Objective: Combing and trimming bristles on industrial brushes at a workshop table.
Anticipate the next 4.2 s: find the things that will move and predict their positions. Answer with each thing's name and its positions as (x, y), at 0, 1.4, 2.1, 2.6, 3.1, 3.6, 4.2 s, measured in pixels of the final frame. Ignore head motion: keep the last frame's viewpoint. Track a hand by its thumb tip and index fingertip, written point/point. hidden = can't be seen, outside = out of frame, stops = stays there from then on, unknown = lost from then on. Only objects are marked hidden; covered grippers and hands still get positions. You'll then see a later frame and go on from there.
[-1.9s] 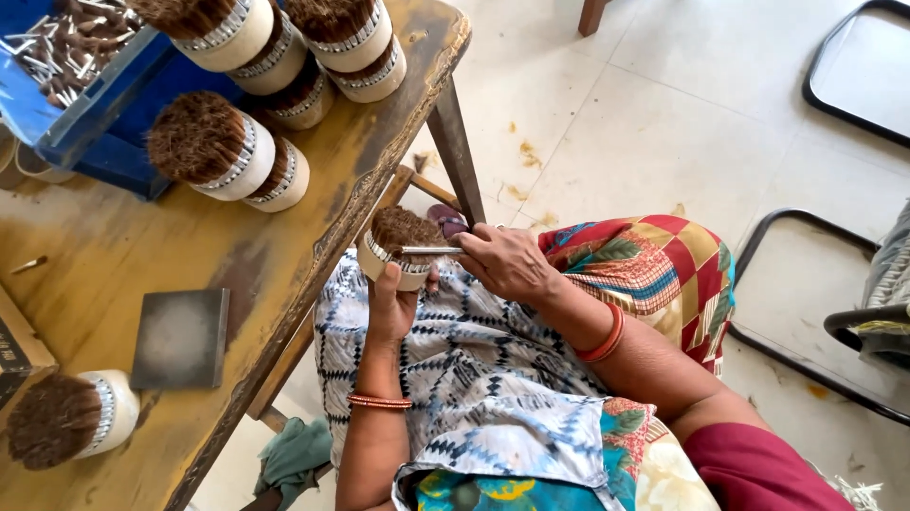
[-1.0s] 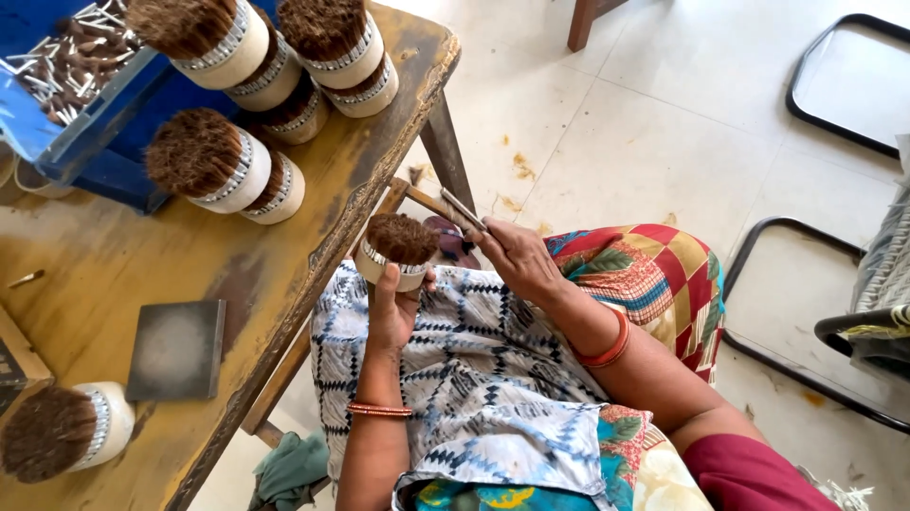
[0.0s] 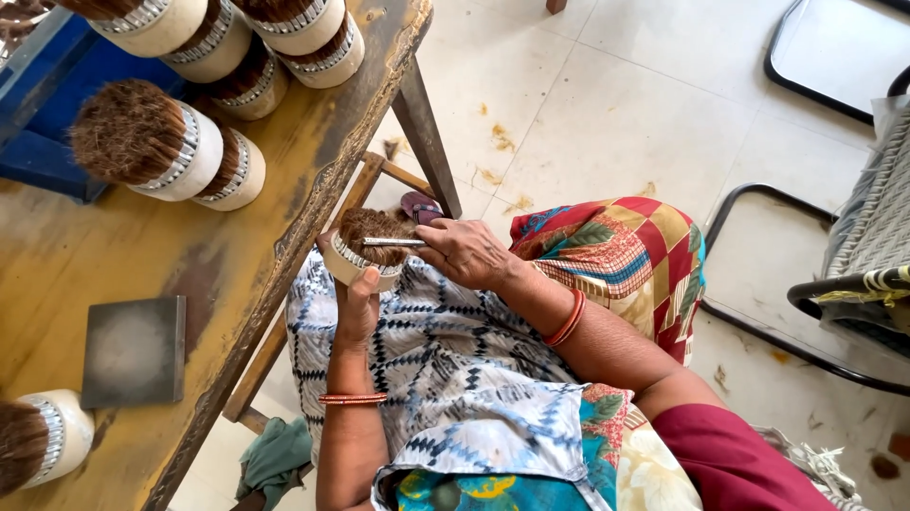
round bundle of brown brush bristles: (368, 248) (358, 243) (382, 250) (365, 243) (378, 248) (480, 369) (428, 311)
metal comb: (395, 243) (421, 233) (394, 217) (409, 247) (393, 221) (344, 279) (440, 165)
left hand: (373, 271)/(346, 227) (359, 264)/(367, 232) (406, 291)/(397, 235) (363, 264)/(375, 232) (381, 274)/(369, 231) (398, 283)/(440, 244) (391, 279)/(430, 270)
right hand: (417, 253)/(419, 237) (439, 245)/(443, 231) (426, 218)/(431, 210) (434, 248)/(439, 235) (421, 238)/(420, 220) (392, 275)/(403, 263) (453, 199)/(440, 213)

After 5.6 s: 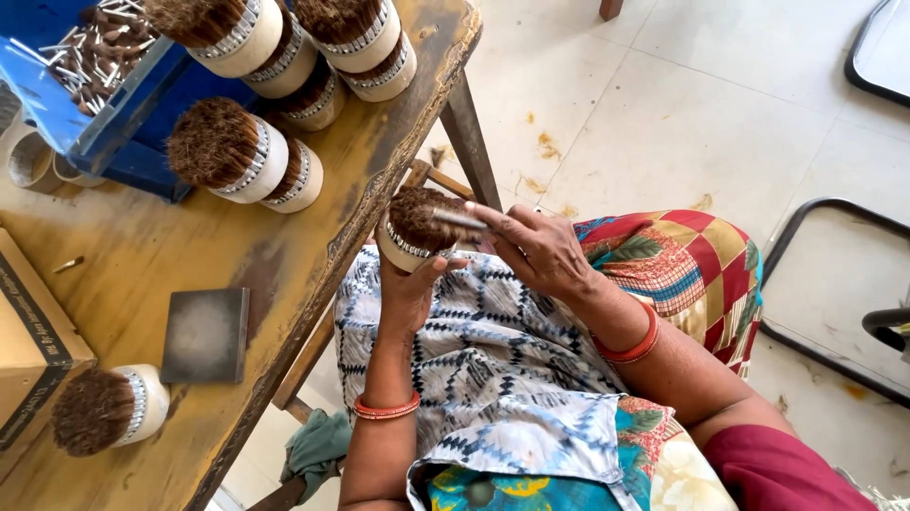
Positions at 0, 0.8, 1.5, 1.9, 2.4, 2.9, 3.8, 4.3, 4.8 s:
round bundle of brown brush bristles: (418, 230) (410, 250) (402, 250) (464, 297) (397, 260) (462, 300) (410, 264) (174, 315) (121, 325)
metal comb: (459, 220) (432, 232) (431, 254) (470, 156) (437, 264) (467, 155) (429, 238) (473, 168) (466, 190)
left hand: (441, 257)/(402, 200) (434, 279)/(394, 232) (414, 279)/(376, 235) (437, 319)/(428, 250) (404, 287)/(382, 235) (444, 326)/(424, 248) (413, 294)/(390, 242) (243, 309)/(145, 311) (188, 316)/(110, 304)
right hand: (491, 240)/(475, 203) (467, 244)/(451, 208) (458, 265)/(435, 224) (477, 196)/(470, 159) (463, 263)/(441, 224) (476, 196)/(470, 165) (453, 241)/(440, 208) (489, 199)/(494, 195) (477, 211)/(485, 209)

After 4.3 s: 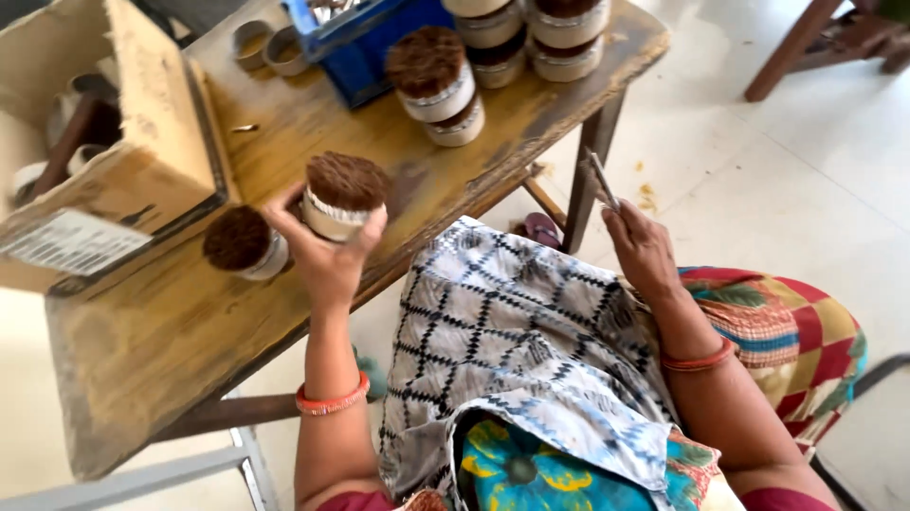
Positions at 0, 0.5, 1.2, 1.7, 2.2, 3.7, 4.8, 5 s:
round bundle of brown brush bristles: (343, 196) (294, 190) (327, 208) (392, 18) (400, 33) stops
round bundle of brown brush bristles: (245, 243) (245, 243) (245, 243) (245, 243) (245, 243) (355, 231) (519, 210) (517, 211)
metal comb: (601, 180) (588, 197) (579, 200) (582, 200) (565, 210) (583, 186) (543, 223) (545, 219)
left hand: (383, 217)/(309, 188) (339, 206)/(279, 175) (359, 218)/(297, 188) (427, 36)/outside (468, 220)/(463, 187) (391, 271)/(330, 208) (533, 228)/(516, 188) (532, 234)/(506, 189)
right hand: (606, 212)/(609, 212) (592, 219)/(596, 221) (589, 228)/(595, 230) (591, 228)/(595, 229) (596, 218)/(588, 250) (592, 221)/(584, 199) (570, 252)/(568, 208) (563, 248)/(566, 204)

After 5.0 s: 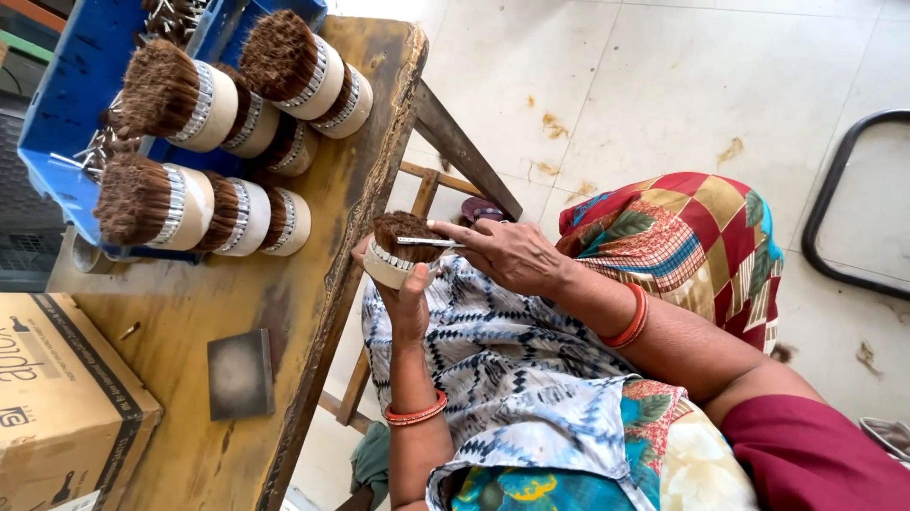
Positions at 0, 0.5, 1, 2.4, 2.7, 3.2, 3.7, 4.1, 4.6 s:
round bundle of brown brush bristles: (401, 250) (478, 264) (406, 251) (416, 253) (527, 312) (405, 259) (403, 260) (407, 263) (412, 262)
metal comb: (428, 243) (461, 151) (427, 250) (437, 234) (479, 158) (448, 260) (441, 254) (441, 247) (456, 178)
left hand: (421, 266)/(381, 235) (471, 292)/(434, 234) (411, 265)/(393, 232) (427, 273)/(398, 235) (519, 325)/(482, 255) (412, 275)/(386, 236) (414, 282)/(382, 244) (428, 283)/(385, 248) (426, 294)/(417, 239)
right hand: (462, 256)/(436, 219) (482, 191)/(473, 154) (460, 257)/(433, 219) (464, 251)/(446, 221) (490, 187)/(490, 181) (474, 259)/(457, 232) (461, 263)/(456, 242) (461, 262)/(454, 243) (473, 199)/(475, 193)

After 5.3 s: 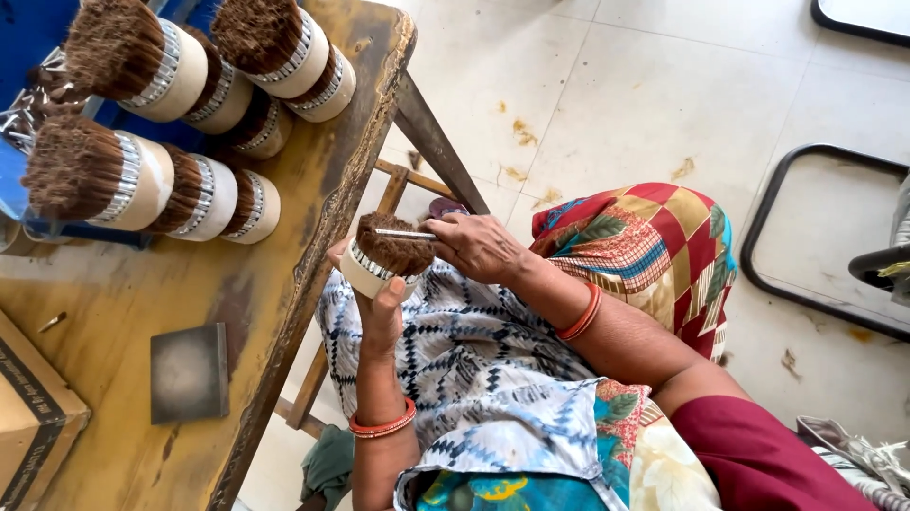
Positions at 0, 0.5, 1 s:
metal comb: (405, 234) (429, 219) (404, 250)
left hand: (395, 280)/(358, 242) (383, 271)/(379, 231) (390, 282)/(359, 243)
right hand: (431, 250)/(427, 230) (449, 223)/(444, 211) (428, 260)/(435, 245)

